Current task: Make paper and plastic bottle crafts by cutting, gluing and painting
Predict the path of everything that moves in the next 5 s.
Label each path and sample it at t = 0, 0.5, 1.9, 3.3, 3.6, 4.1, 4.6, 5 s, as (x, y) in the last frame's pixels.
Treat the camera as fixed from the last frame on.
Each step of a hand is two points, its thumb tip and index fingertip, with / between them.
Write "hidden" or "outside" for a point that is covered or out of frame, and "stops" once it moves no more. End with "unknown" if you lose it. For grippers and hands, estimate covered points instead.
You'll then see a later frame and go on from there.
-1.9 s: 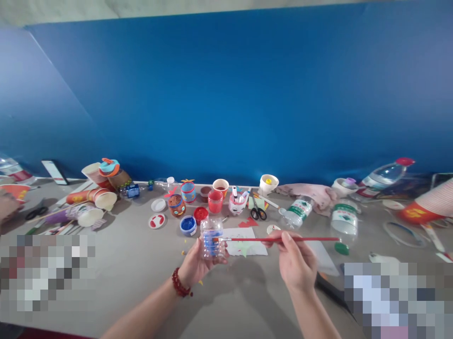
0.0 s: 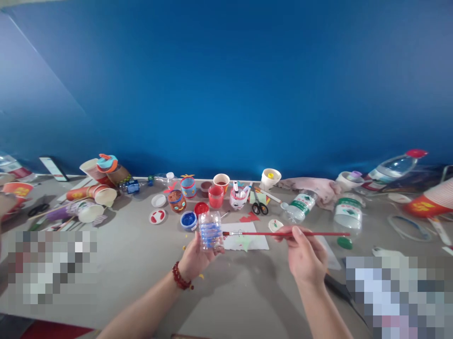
long red paintbrush: (286, 234) (286, 233) (280, 230) (282, 229) (279, 227) (282, 229) (284, 231) (279, 241)
right hand: (294, 229)/(286, 230) (293, 230)/(285, 231) (288, 227)/(281, 229) (290, 224)/(284, 225) (288, 224)/(282, 225) (288, 224)/(283, 224) (292, 227)/(287, 228) (280, 237)/(270, 239)

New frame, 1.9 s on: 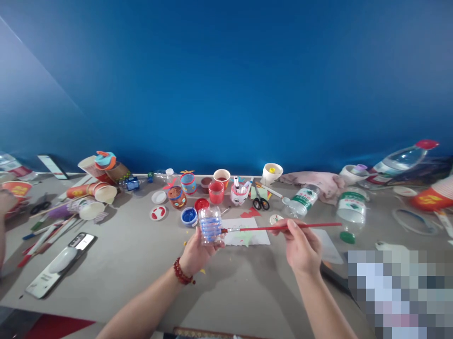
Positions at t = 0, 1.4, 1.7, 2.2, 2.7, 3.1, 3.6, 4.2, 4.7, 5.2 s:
long red paintbrush: (282, 227) (284, 225) (281, 224) (283, 225) (286, 228) (281, 238) (284, 239) (283, 239) (286, 237) (294, 235)
right hand: (291, 223)/(283, 226) (293, 220)/(286, 221) (290, 220)/(284, 221) (290, 221)/(285, 221) (295, 223)/(289, 224) (282, 234)/(271, 236) (287, 237)/(276, 238) (284, 236)/(274, 239) (286, 234)/(274, 235) (292, 232)/(282, 233)

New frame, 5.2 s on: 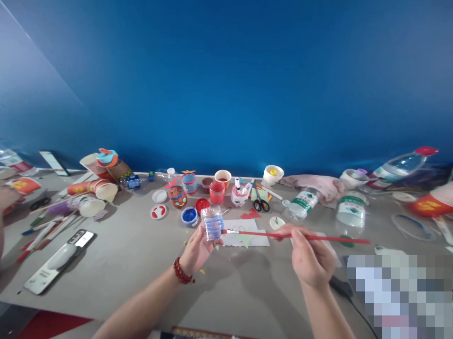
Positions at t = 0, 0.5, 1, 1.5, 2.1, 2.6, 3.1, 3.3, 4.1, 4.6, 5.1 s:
long red paintbrush: (294, 236) (292, 234) (287, 233) (284, 233) (286, 230) (289, 231) (287, 232) (289, 237) (284, 236) (293, 236) (295, 234)
right hand: (293, 233)/(282, 234) (297, 230)/(288, 232) (296, 228)/(286, 230) (294, 228)/(284, 231) (295, 226)/(286, 229) (299, 226)/(290, 228) (298, 229)/(288, 231) (293, 234)/(282, 234) (294, 232)/(282, 233) (299, 232)/(288, 234) (300, 230)/(290, 232)

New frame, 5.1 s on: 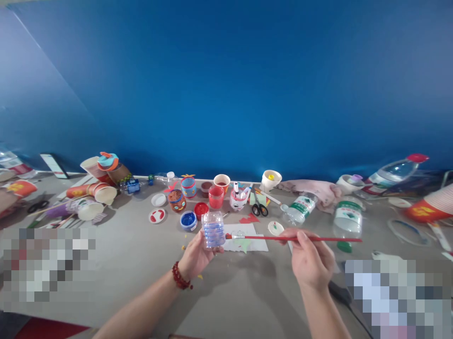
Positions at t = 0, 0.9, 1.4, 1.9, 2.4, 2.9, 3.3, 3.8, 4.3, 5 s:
small clear plastic bottle with blue stripes: (213, 231) (214, 231) (213, 232) (212, 229) (217, 232) (217, 240) (224, 245) (228, 248) (224, 242) (225, 244)
long red paintbrush: (293, 238) (290, 232) (282, 230) (284, 230) (281, 229) (245, 226) (244, 226) (238, 230) (303, 250) (290, 246)
left hand: (204, 231)/(216, 227) (204, 231)/(216, 227) (204, 231)/(219, 229) (203, 228)/(218, 227) (208, 233)/(218, 228) (208, 236)/(225, 236) (209, 236)/(226, 233) (222, 276)/(217, 225) (220, 263)/(210, 222) (221, 266)/(212, 222)
right hand: (298, 234)/(288, 236) (297, 229)/(288, 229) (293, 227)/(285, 228) (297, 226)/(290, 228) (288, 230)/(277, 222) (226, 275)/(241, 218) (229, 269)/(241, 219) (233, 269)/(232, 221) (302, 245)/(290, 238) (296, 242)/(289, 243)

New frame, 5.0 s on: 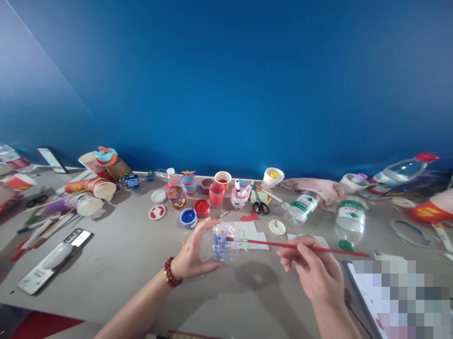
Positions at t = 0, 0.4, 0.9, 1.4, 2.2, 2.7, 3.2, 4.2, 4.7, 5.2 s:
long red paintbrush: (294, 247) (292, 245) (295, 244) (292, 240) (303, 241) (297, 238) (290, 238) (288, 238) (294, 237) (301, 236)
left hand: (221, 265)/(212, 221) (222, 268)/(210, 220) (222, 270)/(211, 222) (222, 270)/(211, 222) (222, 265)/(207, 217) (221, 265)/(205, 217) (221, 265)/(205, 216) (219, 263)/(202, 214) stops
right hand: (299, 243)/(292, 244) (291, 241)/(284, 244) (295, 238)/(289, 242) (294, 235)/(287, 239) (301, 236)/(298, 239) (298, 234)/(294, 237) (291, 234)/(286, 237) (289, 233)/(285, 237) (292, 232)/(289, 235) (298, 231)/(297, 233)

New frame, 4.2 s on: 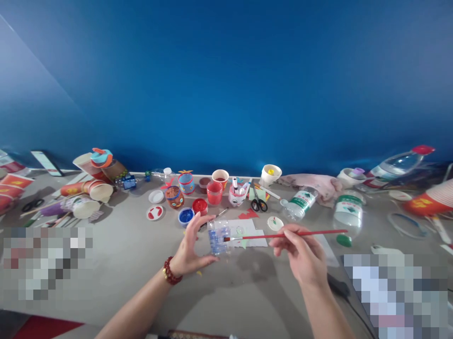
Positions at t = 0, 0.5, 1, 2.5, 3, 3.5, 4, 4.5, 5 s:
small clear plastic bottle with blue stripes: (220, 238) (219, 236) (219, 234) (227, 265) (226, 261) (222, 242) stops
long red paintbrush: (285, 235) (291, 234) (298, 233) (192, 197) (196, 193) (308, 232) (297, 243) (300, 241) (293, 237)
left hand: (217, 262)/(198, 214) (217, 261)/(197, 212) (216, 260)/(196, 212) (226, 286)/(228, 251) (225, 283)/(226, 248) (221, 267)/(209, 228) (220, 269)/(207, 228) stops
right hand: (285, 230)/(281, 234) (289, 229)/(286, 232) (294, 228)/(294, 230) (189, 196)/(192, 207) (193, 192)/(195, 203) (305, 228)/(301, 233) (300, 238)/(295, 241) (299, 236)/(295, 238) (297, 233)/(292, 236)

